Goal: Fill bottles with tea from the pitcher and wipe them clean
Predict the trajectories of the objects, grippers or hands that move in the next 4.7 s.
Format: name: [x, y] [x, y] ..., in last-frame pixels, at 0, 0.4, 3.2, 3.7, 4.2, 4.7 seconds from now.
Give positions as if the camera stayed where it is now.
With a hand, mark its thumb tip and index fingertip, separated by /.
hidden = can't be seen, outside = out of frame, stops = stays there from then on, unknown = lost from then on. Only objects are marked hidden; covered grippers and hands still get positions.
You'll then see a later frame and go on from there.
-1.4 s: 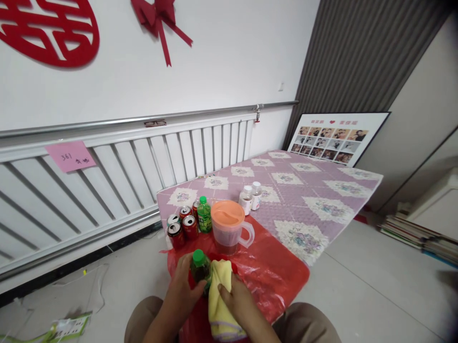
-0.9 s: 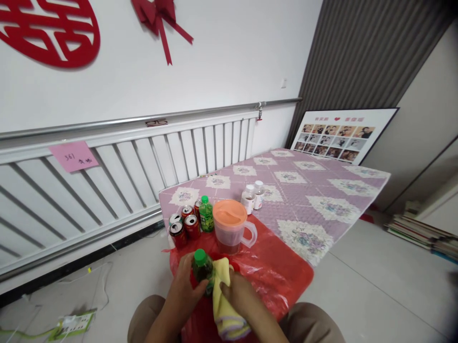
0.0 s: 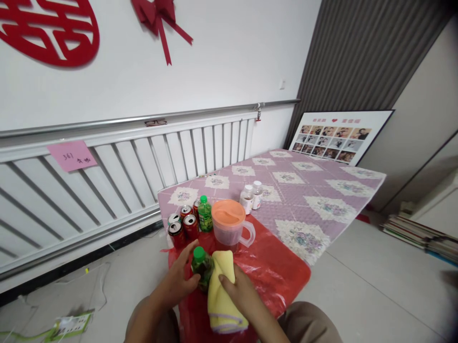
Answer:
green plastic tea bottle: [203, 269] [202, 269] [199, 268] [197, 279] [210, 280] [207, 269]
folded yellow cloth: [224, 292] [223, 295] hidden [239, 316] [249, 305] [228, 277]
left hand: [194, 276]/[197, 243] [201, 276]/[200, 251] [191, 270]/[183, 252] [193, 264]/[203, 245] [205, 262]/[204, 249] [206, 259]/[203, 248]

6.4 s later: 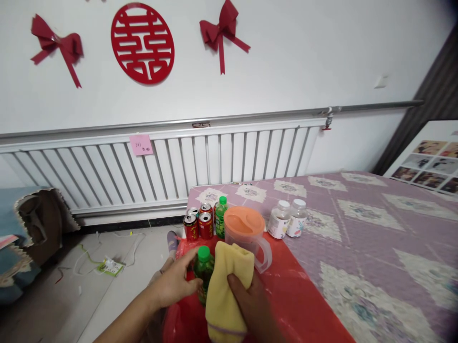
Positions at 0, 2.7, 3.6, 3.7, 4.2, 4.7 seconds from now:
folded yellow cloth: [228, 290] [225, 291] [220, 289] [228, 285] [226, 293] [226, 300]
right hand: [229, 272]/[230, 257] [225, 271]/[226, 253] [220, 281]/[216, 260] [227, 266]/[226, 254] [227, 271]/[226, 256] [224, 281]/[222, 259]

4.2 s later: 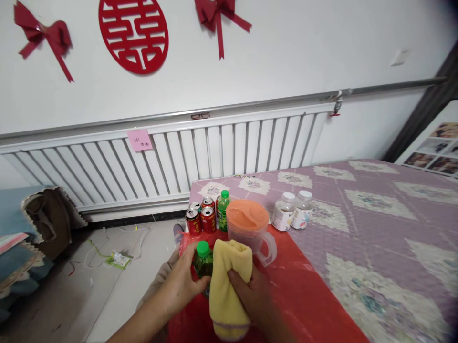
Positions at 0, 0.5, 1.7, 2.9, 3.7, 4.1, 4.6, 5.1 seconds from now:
green plastic tea bottle: [204, 268] [202, 267] [200, 265] [202, 270] [201, 263] [196, 268] [197, 254] [195, 260]
folded yellow cloth: [230, 288] [230, 294] [219, 287] [226, 305] [216, 296] [214, 310] [189, 306] [212, 283]
left hand: [207, 276]/[204, 246] [205, 270]/[202, 239] [204, 271]/[205, 243] [198, 274]/[204, 242] [201, 272]/[201, 243] [195, 260]/[206, 235] [198, 253]/[201, 236] [191, 266]/[205, 236]
right hand: [230, 266]/[228, 251] [228, 276]/[225, 253] [220, 270]/[227, 249] [229, 288]/[233, 269] [220, 278]/[228, 266] [219, 288]/[225, 277] [196, 291]/[206, 271] [217, 268]/[229, 257]

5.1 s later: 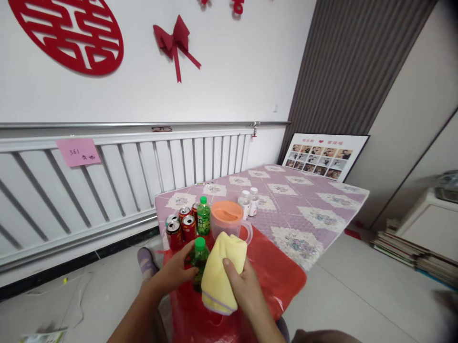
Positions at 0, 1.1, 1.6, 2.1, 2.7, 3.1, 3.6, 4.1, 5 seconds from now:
green plastic tea bottle: [200, 263] [198, 260] [198, 255] [200, 261] [198, 259] [196, 256] [197, 260] [194, 254] [193, 255]
folded yellow cloth: [223, 272] [215, 276] [217, 276] [218, 296] [212, 295] [213, 275] [212, 297] [208, 273] [210, 271]
left hand: [198, 270]/[202, 238] [202, 256]/[203, 240] [202, 254]/[196, 240] [203, 255]/[197, 235] [198, 250]/[198, 236] stops
right hand: [226, 257]/[227, 247] [215, 262]/[215, 254] [218, 261]/[218, 247] [217, 282]/[216, 269] [212, 277]/[210, 261] [213, 262]/[215, 248] [214, 280]/[211, 267] [210, 262]/[212, 248] [211, 259]/[212, 245]

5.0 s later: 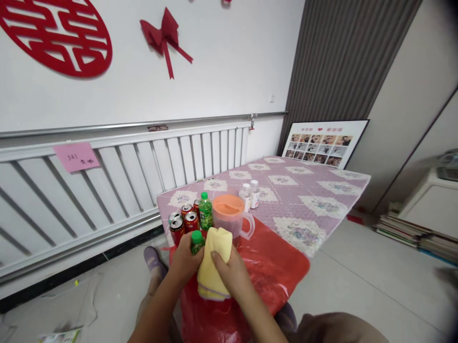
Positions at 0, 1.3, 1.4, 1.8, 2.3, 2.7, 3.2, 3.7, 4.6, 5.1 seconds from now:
green plastic tea bottle: [198, 250] [202, 255] [202, 254] [200, 251] [203, 252] [200, 250] [202, 250] [201, 248] [198, 248] [201, 267]
folded yellow cloth: [215, 264] [218, 283] [218, 282] [216, 267] [219, 282] [218, 261] [216, 279] [221, 261] [216, 254] [201, 239]
left hand: [204, 247]/[201, 235] [206, 247]/[201, 236] [204, 246]/[201, 232] [204, 247]/[200, 233] [206, 246]/[199, 234] [200, 254]/[199, 232] [203, 253]/[197, 235] [203, 255]/[194, 228] [207, 257]/[202, 233] [207, 262]/[202, 237]
right hand: [216, 253]/[215, 239] [218, 267]/[215, 260] [218, 268]/[215, 261] [217, 253]/[217, 239] [219, 267]/[216, 258] [217, 249]/[218, 236] [215, 264]/[213, 251] [220, 249]/[222, 237] [212, 242]/[212, 232] [196, 232]/[195, 223]

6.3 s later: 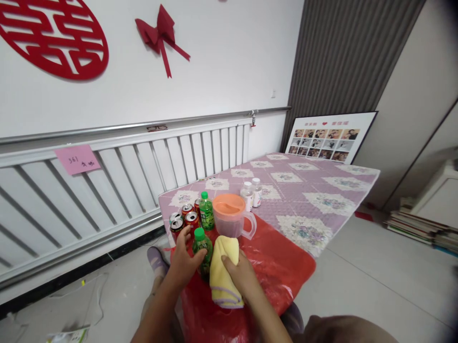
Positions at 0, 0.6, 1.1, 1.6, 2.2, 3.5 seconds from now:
green plastic tea bottle: [203, 253] [199, 245] [203, 251] [203, 250] [203, 244] [205, 247]
folded yellow cloth: [225, 272] [209, 268] [211, 294] [222, 266] [220, 271] [222, 276]
left hand: [202, 248]/[190, 226] [197, 239]/[203, 227] [198, 238]/[202, 227] [201, 238]/[206, 224] [202, 232]/[202, 225] [209, 248]/[206, 234]
right hand: [225, 254]/[224, 247] [213, 263]/[212, 236] [215, 288]/[208, 272] [224, 250]/[226, 240] [221, 254]/[219, 246] [223, 257]/[220, 249]

